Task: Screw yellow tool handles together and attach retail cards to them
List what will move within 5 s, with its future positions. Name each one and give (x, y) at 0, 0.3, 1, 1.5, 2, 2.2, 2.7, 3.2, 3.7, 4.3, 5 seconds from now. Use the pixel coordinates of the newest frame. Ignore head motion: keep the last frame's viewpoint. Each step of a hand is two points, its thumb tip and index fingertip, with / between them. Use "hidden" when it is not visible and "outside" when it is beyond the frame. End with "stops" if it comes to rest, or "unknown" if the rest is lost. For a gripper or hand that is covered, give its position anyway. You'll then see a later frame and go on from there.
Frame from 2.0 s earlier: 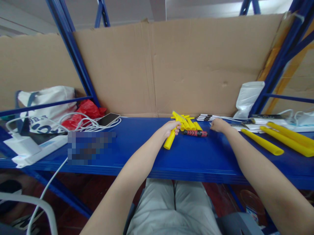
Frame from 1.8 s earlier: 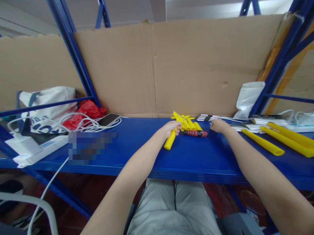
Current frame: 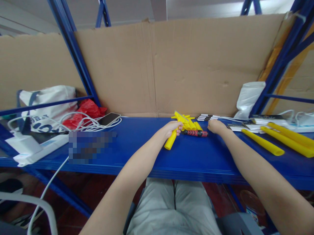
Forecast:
red and black screwdriver: (194, 133) (194, 133) (194, 133) (194, 133) (193, 132) (195, 125) (205, 111) (207, 107) (206, 108) (201, 109) (198, 111)
left hand: (183, 126)/(183, 124) (183, 125)/(183, 124) (185, 124)/(184, 123) (182, 123)/(181, 122) (178, 122)/(176, 120) (177, 122)/(176, 120) (177, 122)/(177, 120) (179, 123)/(178, 122) (180, 123)/(179, 122) (177, 123)/(176, 122) (174, 122)/(174, 121)
right hand: (209, 125)/(209, 126) (199, 118)/(197, 120) (190, 118)/(190, 119) (191, 124)/(194, 124) (196, 136)/(199, 134) (195, 126)/(198, 126) (211, 100)/(213, 104) (219, 96)/(212, 100) (217, 97)/(213, 100) (209, 102)/(210, 99) (205, 104)/(207, 106)

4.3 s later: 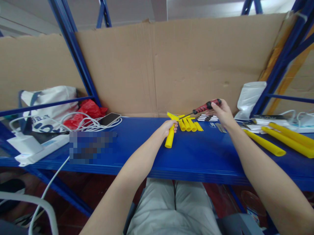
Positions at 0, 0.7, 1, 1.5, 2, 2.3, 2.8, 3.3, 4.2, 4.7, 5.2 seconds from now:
right hand: (209, 102)/(211, 99) (206, 104)/(207, 106) (207, 104)/(208, 105) (204, 110)/(206, 103) (209, 105)/(206, 103) (211, 104)/(209, 103) (210, 102)/(210, 106) (211, 100)/(215, 106) (213, 100)/(217, 106) (213, 99)/(215, 105) (214, 99)/(214, 105)

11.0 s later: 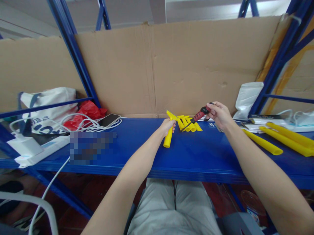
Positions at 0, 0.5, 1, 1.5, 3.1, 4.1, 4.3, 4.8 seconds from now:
yellow T-shaped scraper handle: (170, 132) (170, 132) (170, 132) (171, 132) (172, 133) (177, 126) stops
red and black screwdriver: (198, 116) (191, 122) (185, 131) stops
left hand: (175, 123)/(175, 121) (176, 123)/(176, 121) (177, 123)/(176, 122) (177, 123)/(177, 122) (178, 127)/(182, 117) (181, 129)/(187, 122) (182, 129)/(189, 121) (182, 129)/(189, 121)
right hand: (206, 104)/(212, 107) (197, 114)/(203, 116) (190, 132)/(195, 129) (190, 132)/(195, 131) (214, 128)/(213, 129) (192, 121)/(192, 122) stops

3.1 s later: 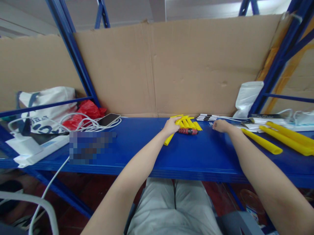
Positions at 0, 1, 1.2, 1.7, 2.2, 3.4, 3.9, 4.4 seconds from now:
yellow T-shaped scraper handle: (172, 133) (177, 126) (178, 126) (178, 125) (178, 125) (177, 126) stops
left hand: (178, 127)/(182, 117) (180, 128)/(186, 122) (181, 128)/(189, 121) (182, 128)/(189, 120) (183, 128)/(189, 120) (183, 127)/(192, 122) (181, 127)/(189, 121) (181, 128)/(188, 121)
right hand: (214, 128)/(213, 129) (192, 120)/(192, 121) (190, 120)/(191, 122) (191, 121)/(192, 122) (189, 120)/(191, 118) (193, 123)/(193, 118) (190, 122)/(191, 120) (191, 122)/(191, 123)

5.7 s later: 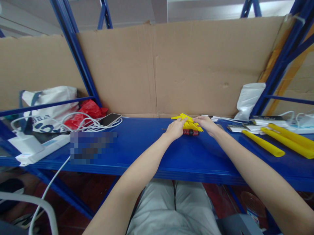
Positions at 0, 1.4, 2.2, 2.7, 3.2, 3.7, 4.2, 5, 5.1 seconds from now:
yellow T-shaped scraper handle: (177, 126) (178, 128) (182, 132) (183, 134) (183, 134) (180, 130) stops
red and black screwdriver: (186, 132) (186, 132) (186, 132) (186, 132) (186, 132) (186, 132) (186, 129) (206, 109) (207, 109)
left hand: (181, 127)/(187, 118) (185, 125)/(179, 110) (189, 130)/(187, 116) (192, 133)/(190, 117) (191, 133)/(191, 117) (187, 127)/(182, 115) (183, 125)/(178, 114) (183, 127)/(178, 115) (185, 127)/(180, 116)
right hand: (192, 119)/(192, 122) (216, 127)/(213, 125) (213, 124)/(210, 124) (194, 118)/(194, 119) (193, 118)/(193, 116) (192, 122)/(193, 124) (191, 131)/(195, 130) (219, 99)/(223, 105) (220, 99)/(223, 105)

